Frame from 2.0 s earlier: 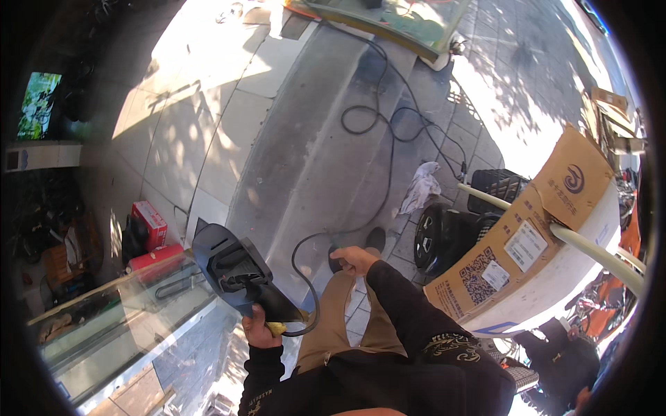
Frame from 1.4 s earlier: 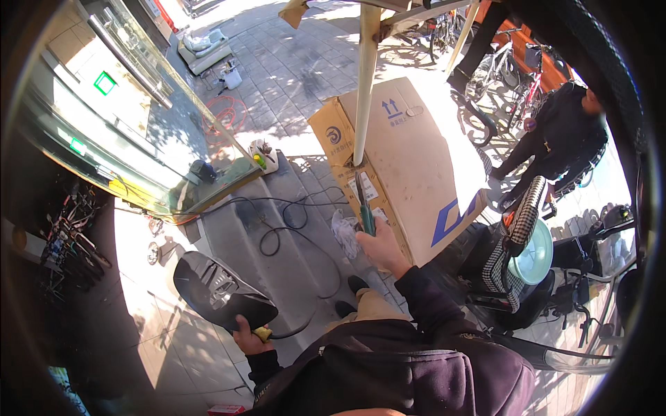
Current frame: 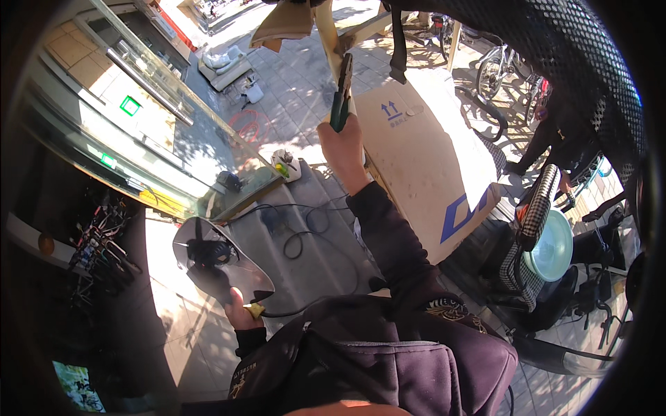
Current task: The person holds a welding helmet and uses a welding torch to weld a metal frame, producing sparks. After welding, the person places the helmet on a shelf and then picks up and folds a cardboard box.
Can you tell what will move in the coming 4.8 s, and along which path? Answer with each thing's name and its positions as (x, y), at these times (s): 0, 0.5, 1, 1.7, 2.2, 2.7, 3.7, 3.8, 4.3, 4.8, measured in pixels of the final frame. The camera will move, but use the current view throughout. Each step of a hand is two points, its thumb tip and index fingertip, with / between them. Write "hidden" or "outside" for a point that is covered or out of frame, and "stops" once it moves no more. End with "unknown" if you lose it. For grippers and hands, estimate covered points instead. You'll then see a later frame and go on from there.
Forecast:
black welding helmet: (219, 262) (219, 261) (217, 261) (217, 257) (219, 256) (217, 253) (212, 252) stops
green-handled pliers: (341, 94) (357, 94) (350, 93) (350, 84) (371, 79) (360, 83) (349, 88) (354, 87) (360, 91) (341, 94)
yellow and black welding torch (electrode holder): (254, 310) (255, 308) (250, 306) (250, 305) (251, 304) (250, 300) (245, 302) stops
left hand: (228, 289)/(234, 290) (229, 288)/(236, 287) (225, 285)/(230, 284) (227, 285)/(232, 281) (226, 282)/(231, 275) (225, 279)/(230, 274) (220, 281)/(222, 272) stops
right hand: (326, 122)/(336, 121) (331, 121)/(340, 121) (333, 122)/(342, 120) (341, 113)/(350, 110) (349, 111)/(357, 109) (353, 116)/(362, 108) (338, 123)/(349, 111) (341, 120)/(352, 110) (337, 121)/(346, 115) (330, 127)/(339, 122)

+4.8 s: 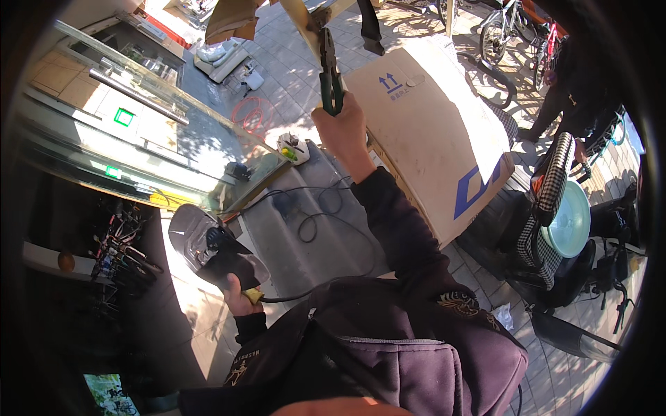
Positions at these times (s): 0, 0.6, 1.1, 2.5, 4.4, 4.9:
black welding helmet: (215, 248) (210, 251) (203, 259) (204, 251) stops
right hand: (321, 110)/(332, 103) (327, 110)/(336, 117) (304, 100)/(320, 96) (322, 97)/(336, 90) (316, 105)/(331, 94) (319, 101)/(330, 98)

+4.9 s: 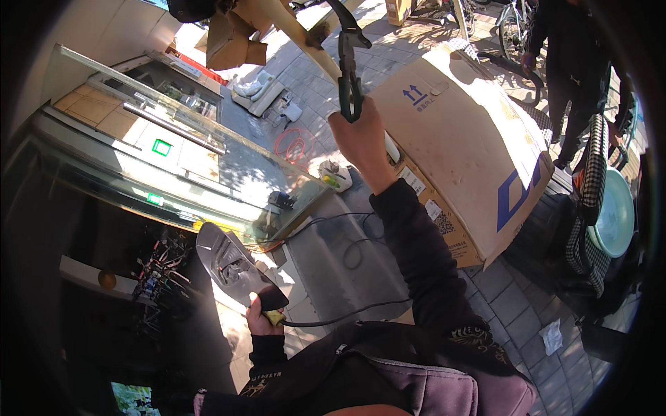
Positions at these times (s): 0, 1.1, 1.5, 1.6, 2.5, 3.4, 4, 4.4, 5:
black welding helmet: (236, 267) (251, 285) (270, 346) (271, 356) (335, 301) (359, 259) (334, 248) (334, 249) (348, 226)
green-handled pliers: (349, 78) (369, 229) (387, 283) (371, 290) hidden hidden hidden hidden hidden
yellow and black welding torch (electrode holder): (273, 317) (285, 328) (305, 377) (308, 384) (365, 309) (463, 257) (484, 205) (500, 152) (446, 145)
left hand: (251, 295)/(267, 290) (262, 311)/(267, 306) (283, 366)/(285, 358) (286, 374)/(286, 367) (339, 336)/(353, 321) (346, 291)/(353, 296) (325, 281)/(337, 275) (369, 289)/(348, 277) (357, 273)/(350, 258)
right hand: (338, 115)/(350, 112) (379, 242)/(391, 229) (393, 290)/(401, 287) (376, 296)/(385, 291) (358, 316)/(368, 307) (453, 298)/(462, 294) (475, 256)/(477, 236) (492, 196)/(487, 181) (457, 187)/(449, 175)

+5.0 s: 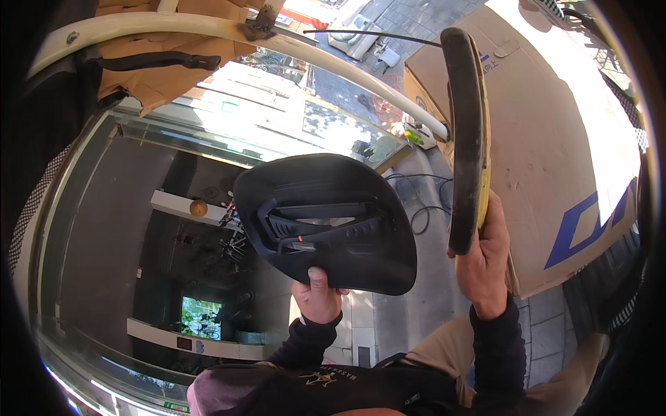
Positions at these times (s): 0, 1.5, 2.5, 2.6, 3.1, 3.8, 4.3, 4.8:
black welding helmet: (325, 222) (228, 163) (228, 149) (225, 146) (230, 153) (236, 147) (244, 137) (230, 153)
yellow and black welding torch (electrode holder): (468, 144) (396, 140) (402, 142) (408, 144) (398, 140) (395, 138) (395, 137) (425, 150)
left hand: (309, 273)/(322, 253) (203, 236)/(203, 210) (204, 228)/(209, 203) (205, 227)/(206, 203) (209, 230)/(207, 206) (209, 224)/(220, 207) (216, 220)/(225, 196) (212, 230)/(214, 207)
right hand: (464, 212)/(466, 188) (394, 201)/(402, 182) (397, 207)/(402, 183) (399, 209)/(405, 186) (395, 204)/(403, 183) (392, 200)/(399, 180) (391, 197)/(401, 177) (403, 204)/(403, 195)

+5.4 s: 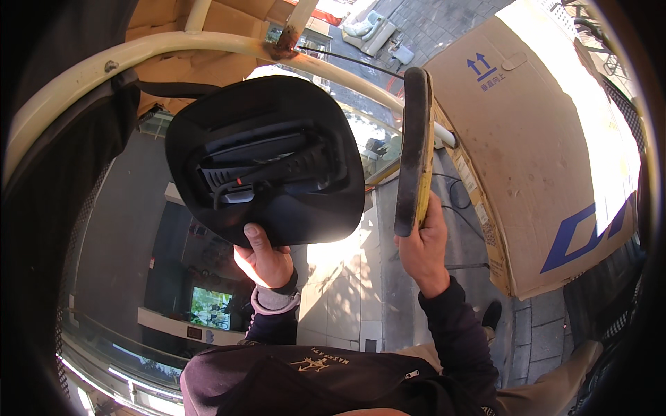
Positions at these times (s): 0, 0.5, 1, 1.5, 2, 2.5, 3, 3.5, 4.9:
black welding helmet: (265, 161) (274, 155) (282, 148) (279, 151) (258, 169) (267, 159) (271, 153) (254, 167) (268, 155)
yellow and black welding torch (electrode holder): (415, 153) (411, 152) (410, 150) (414, 153) (419, 153) (410, 150) (409, 152) (435, 163) (406, 149)
left hand: (247, 229)/(246, 206) (252, 224)/(257, 205) (256, 222)/(260, 198) (253, 224)/(257, 201) (245, 238)/(239, 207) (247, 228)/(249, 207) (249, 223)/(254, 201) (242, 231)/(240, 206) (248, 225)/(254, 206)
right hand: (403, 205)/(410, 189) (400, 204)/(407, 187) (400, 201)/(407, 185) (404, 206)/(409, 192) (406, 206)/(410, 194) (401, 206)/(406, 189) (402, 207)/(407, 189) (417, 214)/(420, 201) (400, 205)/(405, 187)

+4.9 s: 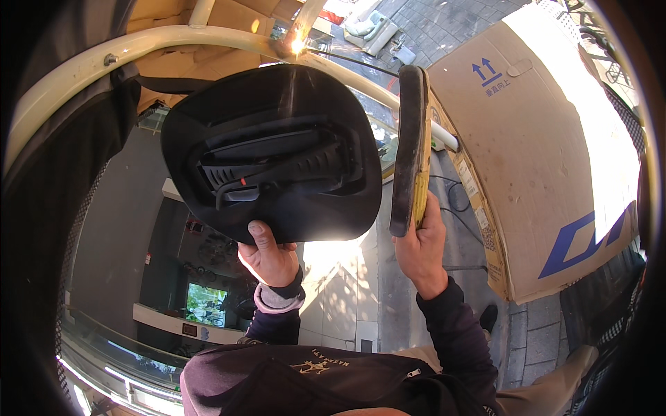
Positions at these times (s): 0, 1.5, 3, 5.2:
black welding helmet: (272, 155) (263, 166) (267, 164) (261, 160)
left hand: (250, 227)/(256, 206) (247, 233)/(243, 205) (250, 231)/(246, 205) (245, 230)/(243, 201)
right hand: (403, 208)/(409, 190) (407, 208)/(415, 189) (408, 207)/(417, 187) (405, 209)/(424, 182)

